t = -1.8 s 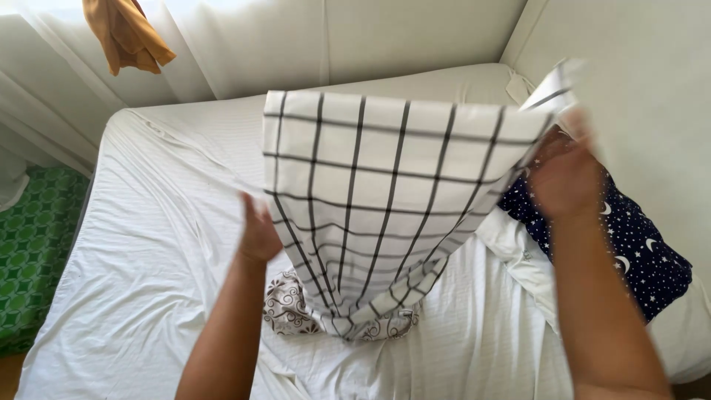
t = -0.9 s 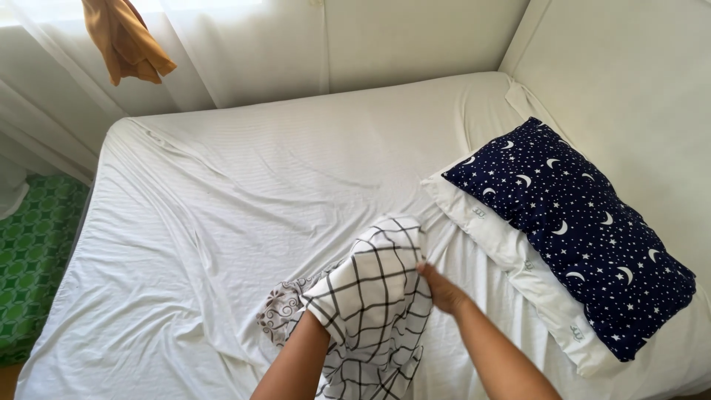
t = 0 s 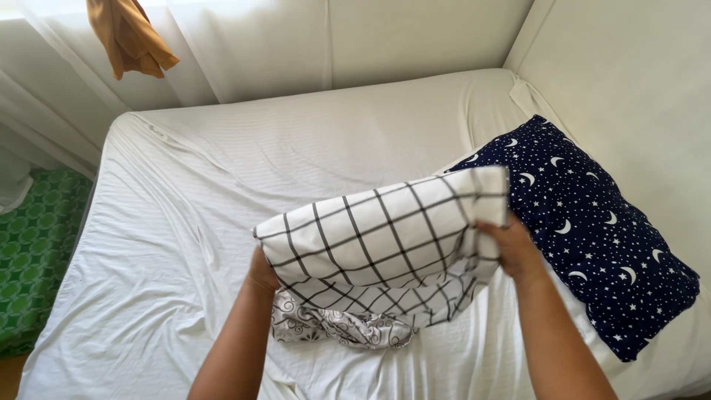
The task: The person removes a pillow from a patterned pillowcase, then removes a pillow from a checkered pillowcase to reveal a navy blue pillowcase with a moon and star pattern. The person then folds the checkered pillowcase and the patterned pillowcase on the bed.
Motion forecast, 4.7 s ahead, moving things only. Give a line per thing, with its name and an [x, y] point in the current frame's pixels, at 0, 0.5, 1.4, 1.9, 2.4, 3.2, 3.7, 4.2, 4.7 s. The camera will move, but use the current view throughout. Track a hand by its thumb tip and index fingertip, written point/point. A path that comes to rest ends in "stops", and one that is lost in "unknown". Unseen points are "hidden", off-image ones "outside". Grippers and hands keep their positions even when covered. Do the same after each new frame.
white checkered pillowcase: [383, 242] [396, 266] [402, 239] [387, 289] [408, 255] [389, 266] [389, 248] [354, 246] [421, 303]
left hand: [278, 227]/[306, 225] [289, 226]/[309, 231] [314, 239]/[299, 197] [413, 250]/[409, 228] [409, 221]/[401, 219] [377, 219]/[373, 223] [353, 204]/[350, 210] [402, 237]/[392, 231] [339, 262]/[348, 241]
right hand: [476, 221]/[477, 211] [500, 224]/[499, 213] [512, 209]/[503, 206] [422, 232]/[420, 211] [429, 251]/[433, 244] [429, 270]/[432, 263] [485, 245]/[477, 242] [397, 261]/[403, 238] [491, 235]/[493, 234]

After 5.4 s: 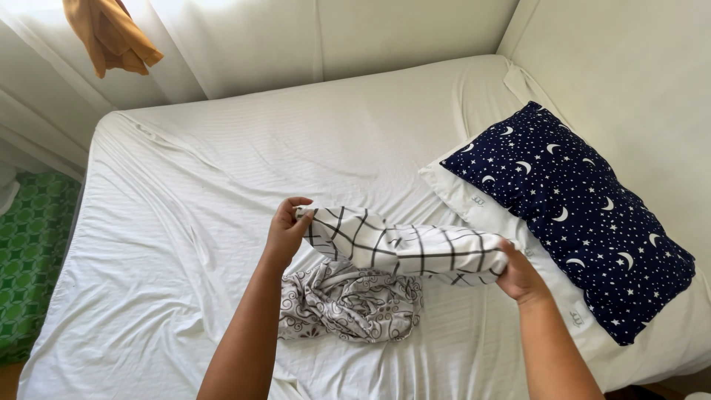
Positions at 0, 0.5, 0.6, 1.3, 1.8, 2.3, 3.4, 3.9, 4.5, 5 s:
white checkered pillowcase: [402, 247] [400, 250] [400, 249] [413, 257] [420, 260] [419, 266] [429, 268] [428, 268] [435, 265] [405, 182]
left hand: [308, 209]/[309, 201] [298, 201]/[297, 192] [295, 198]/[293, 192] [398, 219]/[400, 196] [357, 256]/[359, 245] [366, 257]/[355, 264] [368, 272]/[376, 251] [388, 265]/[382, 262] [374, 251]/[373, 250] [319, 191]/[320, 193]
right hand: [511, 235]/[480, 230] [509, 224]/[510, 220] [511, 222]/[511, 219] [405, 240]/[420, 206] [453, 204]/[452, 199] [468, 213]/[467, 210] [488, 208]/[491, 204] [479, 219]/[479, 214] [497, 204]/[494, 201] [525, 169]/[524, 153]

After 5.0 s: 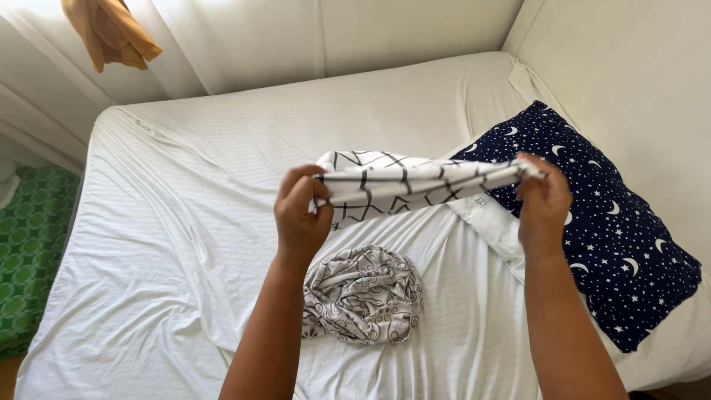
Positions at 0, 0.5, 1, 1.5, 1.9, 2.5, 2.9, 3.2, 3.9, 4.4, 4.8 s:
white checkered pillowcase: [405, 186] [398, 247] [387, 224] [384, 240] [383, 279] [381, 255] [385, 252] [389, 249] [384, 252] [427, 235] [440, 272]
left hand: [319, 194]/[320, 197] [302, 225]/[309, 222] [314, 179]/[304, 177] [329, 287]/[338, 276] [327, 343]/[337, 338] [325, 254]/[327, 241] [337, 233]/[306, 224] [352, 268]/[326, 239] [342, 266]/[315, 254] [369, 250]/[352, 233] [375, 303]/[369, 285]
right hand: [526, 173]/[526, 157] [502, 216]/[502, 216] [478, 176]/[480, 173] [466, 296]/[466, 287] [464, 348]/[464, 343] [447, 240]/[450, 235] [434, 235]/[443, 230] [439, 247]/[440, 247] [429, 265]/[433, 268] [477, 245]/[480, 234] [469, 297]/[487, 284]

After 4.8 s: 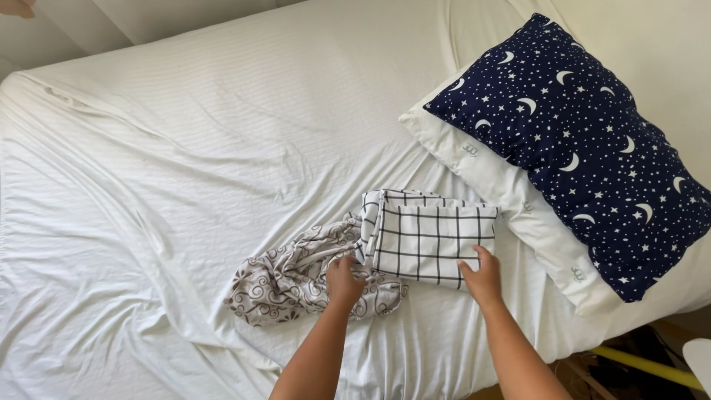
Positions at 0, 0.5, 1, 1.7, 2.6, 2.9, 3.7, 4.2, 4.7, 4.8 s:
white checkered pillowcase: [428, 239] [442, 253] stops
gray swirl-patterned pillowcase: [311, 278] [304, 278] [317, 300] [477, 330] [427, 388] [353, 353] [291, 378] [222, 288] [263, 287] [267, 286]
left hand: [362, 280]/[354, 260] [312, 315]/[310, 301] [303, 236]/[290, 252] [414, 259]/[412, 203] [357, 267]/[356, 224] [280, 235]/[271, 220] [302, 277]/[308, 280] [179, 212]/[223, 184] [150, 246]/[151, 225] [132, 247]/[139, 233]
right hand: [459, 262]/[477, 245] [420, 258]/[421, 240] [400, 270]/[399, 249] [463, 221]/[451, 211] [448, 231]/[459, 228] [401, 267]/[414, 266] [362, 187]/[363, 178] [352, 268]/[358, 246] [430, 212]/[429, 194] [439, 200]/[436, 197]

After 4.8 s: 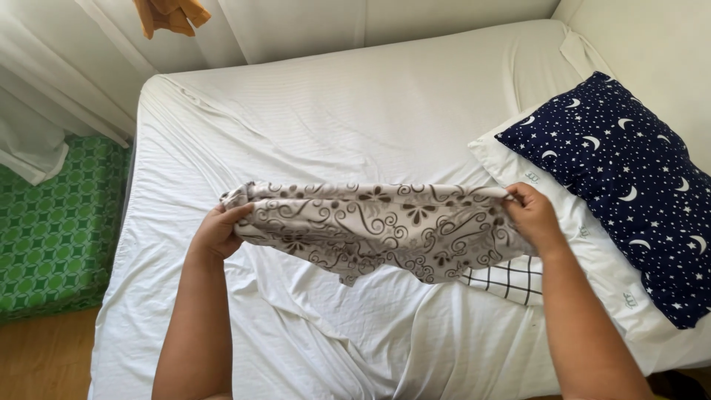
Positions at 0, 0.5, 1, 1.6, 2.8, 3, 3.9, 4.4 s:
gray swirl-patterned pillowcase: [378, 228] [387, 223] [402, 246] [380, 218] [443, 256] [414, 222] [376, 227] [391, 258]
left hand: [250, 205]/[254, 197] [312, 229]/[291, 203] [396, 197]/[402, 192] [277, 185]/[270, 167] [322, 281]/[327, 274] [252, 161]/[286, 158] [269, 214]/[314, 198] [295, 232]/[301, 229]
right hand: [499, 202]/[497, 200] [475, 178]/[471, 176] [424, 219]/[425, 189] [501, 231]/[501, 223] [574, 185]/[571, 186] [561, 144]/[557, 144] [449, 221]/[432, 220] [506, 195]/[506, 198]

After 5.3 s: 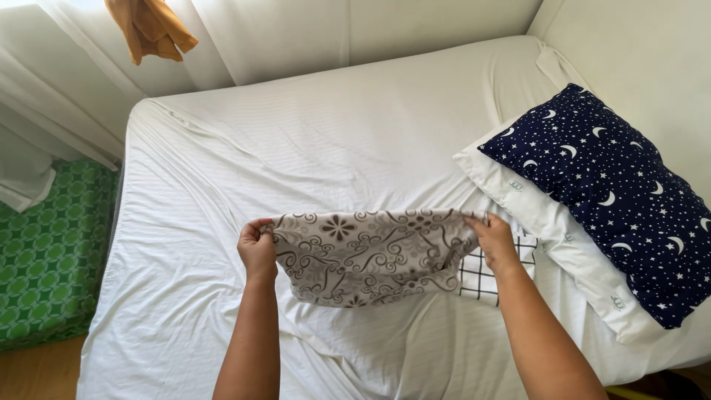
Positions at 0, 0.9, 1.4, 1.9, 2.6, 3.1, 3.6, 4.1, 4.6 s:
gray swirl-patterned pillowcase: [369, 256] [390, 259] [382, 244] [384, 245] [389, 259] [352, 254] [384, 269] [405, 258] [384, 263]
left hand: [270, 228]/[269, 222] [383, 211]/[382, 204] [330, 202]/[331, 202] [329, 211]/[330, 212] [318, 227]/[319, 209] [315, 227]/[316, 211] [374, 233]/[365, 211] [339, 280]/[335, 269] [304, 221]/[310, 226]
right hand: [466, 220]/[466, 217] [428, 257]/[423, 243] [476, 245]/[479, 241] [490, 230]/[490, 229] [461, 204]/[455, 206] [488, 216]/[486, 221] [373, 238]/[368, 213] [440, 206]/[445, 210] [458, 231]/[465, 227]

